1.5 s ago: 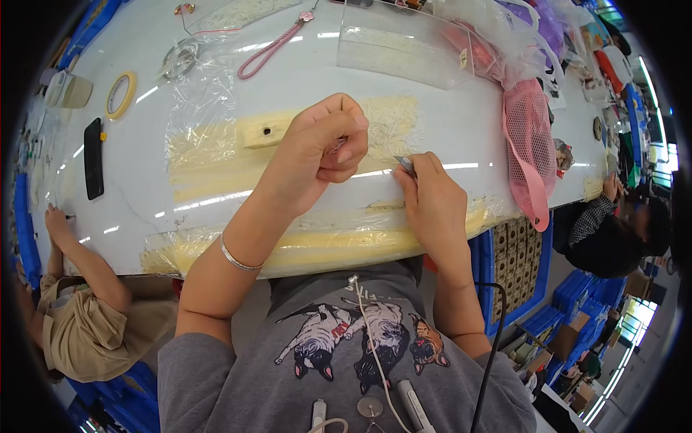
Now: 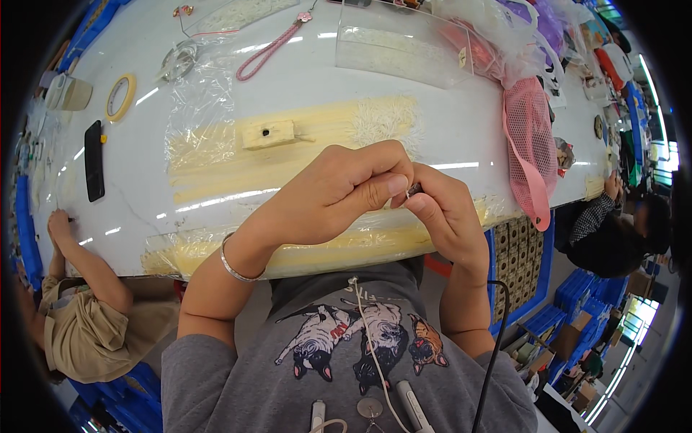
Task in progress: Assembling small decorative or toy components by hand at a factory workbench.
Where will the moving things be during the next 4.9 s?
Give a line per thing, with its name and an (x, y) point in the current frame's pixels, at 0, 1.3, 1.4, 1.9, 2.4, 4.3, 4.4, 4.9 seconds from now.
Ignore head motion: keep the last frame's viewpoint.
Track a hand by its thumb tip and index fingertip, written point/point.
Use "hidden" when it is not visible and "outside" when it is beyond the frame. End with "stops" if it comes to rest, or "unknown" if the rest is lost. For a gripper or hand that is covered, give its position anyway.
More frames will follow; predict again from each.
small metal trimming knife: (414, 189) (370, 157) (357, 153) (388, 130) (433, 157) (408, 179) stops
tiny white plastic part: hidden hidden hidden hidden (385, 139) (400, 184) stops
left hand: (406, 183)/(397, 193) (303, 87)/(281, 109) (300, 84)/(277, 105) (320, 87)/(318, 114) (375, 129)/(379, 161) (399, 168)/(395, 180) stops
right hand: (402, 197)/(401, 196) (363, 164)/(366, 153) (353, 163)/(358, 154) (373, 146)/(384, 146) (390, 148)/(395, 144) (391, 192)/(400, 190) stops

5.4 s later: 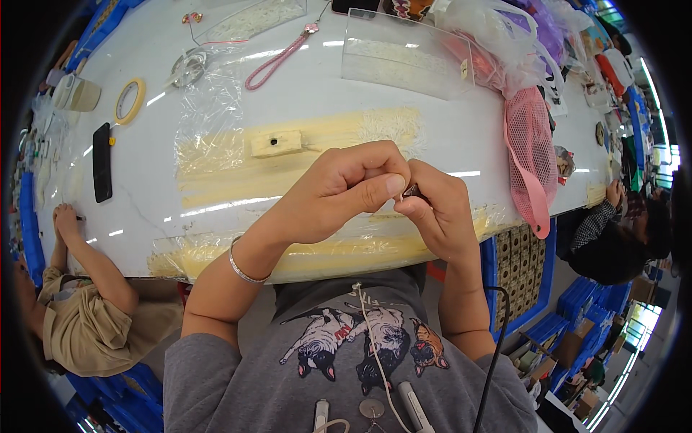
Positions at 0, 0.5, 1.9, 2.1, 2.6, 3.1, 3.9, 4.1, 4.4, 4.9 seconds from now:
small metal trimming knife: (411, 191) (411, 192) (388, 181) (396, 174) (388, 158) (429, 166) (378, 107) (359, 98) (371, 100) (425, 163)
left hand: (402, 185)/(399, 193) (404, 180)/(399, 191) (318, 92)/(310, 122) (315, 91)/(309, 122) (340, 107)/(342, 134) (396, 160)/(389, 174) (328, 97)/(333, 123) (306, 84)/(316, 108) (319, 91)/(330, 112) (380, 137)/(383, 167)
right hand: (387, 205)/(401, 196) (382, 205)/(402, 195) (384, 188)/(392, 182) (387, 185)/(393, 176) (378, 171)/(386, 167) (404, 164)/(406, 169) (376, 113)/(382, 106) (370, 102)/(371, 95) (370, 102)/(374, 97) (391, 150)/(390, 153)

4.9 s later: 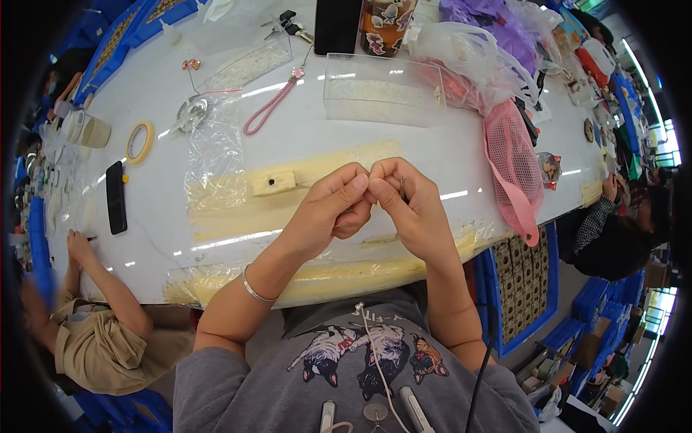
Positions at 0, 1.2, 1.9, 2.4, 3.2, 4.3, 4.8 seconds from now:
small metal trimming knife: (402, 191) (400, 220) (396, 225) (395, 228) (398, 229) (384, 196) (357, 191)
left hand: (359, 173)/(365, 199) (379, 221)/(377, 231) (380, 226)/(379, 237) (382, 228)/(378, 239) (383, 230)/(377, 240) (310, 157)/(290, 172) (307, 156)/(308, 150)
right hand: (370, 183)/(371, 185) (386, 232)/(388, 222) (381, 238)/(387, 231) (380, 240)/(394, 236) (379, 245)/(389, 233) (375, 206)/(377, 197) (356, 200)/(364, 191)

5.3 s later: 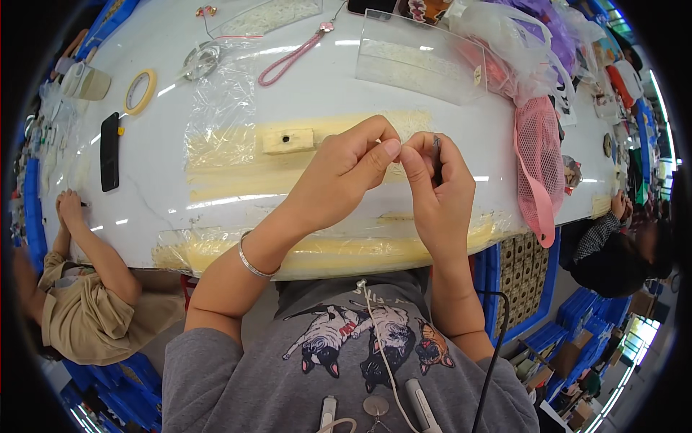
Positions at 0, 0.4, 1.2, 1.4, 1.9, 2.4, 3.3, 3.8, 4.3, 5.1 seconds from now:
small metal trimming knife: (437, 158) (441, 163) (418, 177) (416, 182) (422, 187) (420, 189) (424, 189) (420, 187) (422, 188) (443, 170)
tiny white plastic part: (401, 148) (404, 158) (411, 182) (408, 187) (410, 193) (409, 194) (413, 196) (411, 193) hidden hidden
left hand: (397, 143)/(393, 160) (396, 147)/(394, 165) (405, 169)/(404, 184) (404, 172)/(401, 187) (409, 180)/(408, 194) stops
right hand: (406, 151)/(409, 152) (421, 165)/(419, 159) (399, 184)/(406, 187) (398, 189)/(407, 192) (395, 203)/(414, 192) (396, 203)/(421, 196) (396, 204)/(417, 195) (396, 201)/(417, 194) (397, 202)/(417, 195) (418, 171)/(423, 166)

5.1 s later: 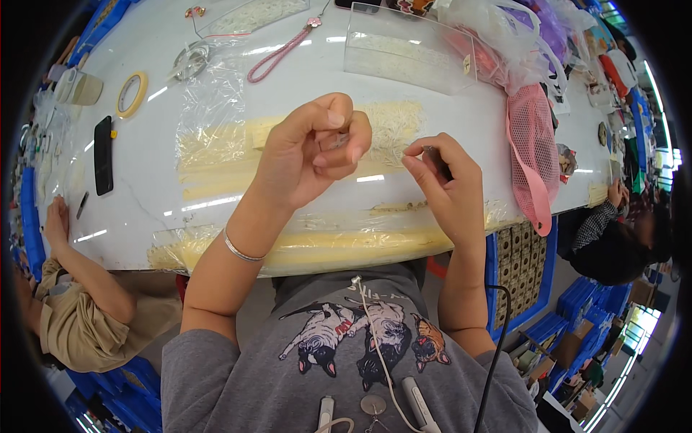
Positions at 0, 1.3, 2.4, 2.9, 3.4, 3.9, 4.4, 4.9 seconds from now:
small metal trimming knife: (436, 160) (370, 146) (367, 152) (367, 155) (362, 155) (413, 151) (412, 153) (400, 166)
left hand: (345, 118)/(324, 136) (318, 81)/(320, 103) (318, 82)/(317, 104) (319, 83)/(318, 105) (317, 83)/(317, 104) (388, 146)/(371, 160) (380, 138)/(370, 161) (388, 148)/(374, 173)
right hand: (411, 162)/(415, 157) (370, 157)/(379, 149) (369, 162)/(378, 155) (370, 165)/(381, 158) (366, 166)/(376, 157) (387, 157)/(397, 163) (395, 163)/(393, 155) (380, 179)/(394, 171)

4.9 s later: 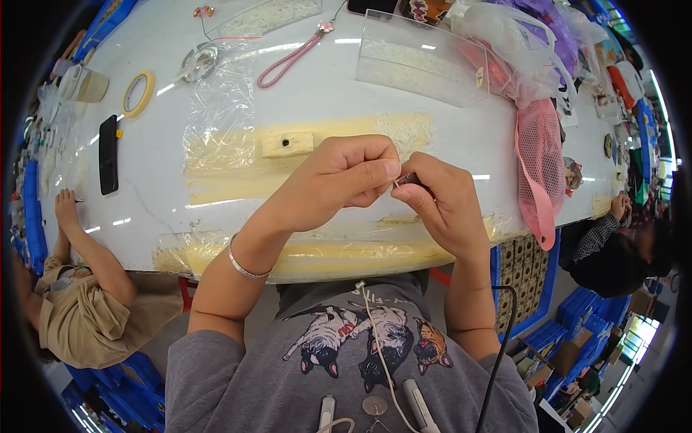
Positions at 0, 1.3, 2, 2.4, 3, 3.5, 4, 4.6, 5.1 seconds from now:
small metal trimming knife: (409, 180) (408, 190) (415, 196) (410, 196) (439, 198) (398, 185) (402, 170) (442, 171) (436, 177)
tiny white plastic part: (396, 184) (398, 197) (400, 203) (398, 203) hidden hidden hidden hidden hidden
left hand: (398, 163)/(382, 187) (401, 180)/(382, 200) (405, 186)/(388, 203) (406, 186)/(388, 202) (408, 187)/(388, 202) (344, 119)/(325, 135) (351, 122)/(359, 129) (400, 153)/(396, 178) (396, 158)/(389, 180)
right hand: (388, 192)/(401, 184) (392, 205)/(408, 200) (392, 214)/(408, 203) (387, 214)/(411, 203) (396, 214)/(415, 205) (390, 193)/(394, 183) (387, 181)/(394, 174) (409, 173)/(414, 169) (407, 187)/(412, 184)

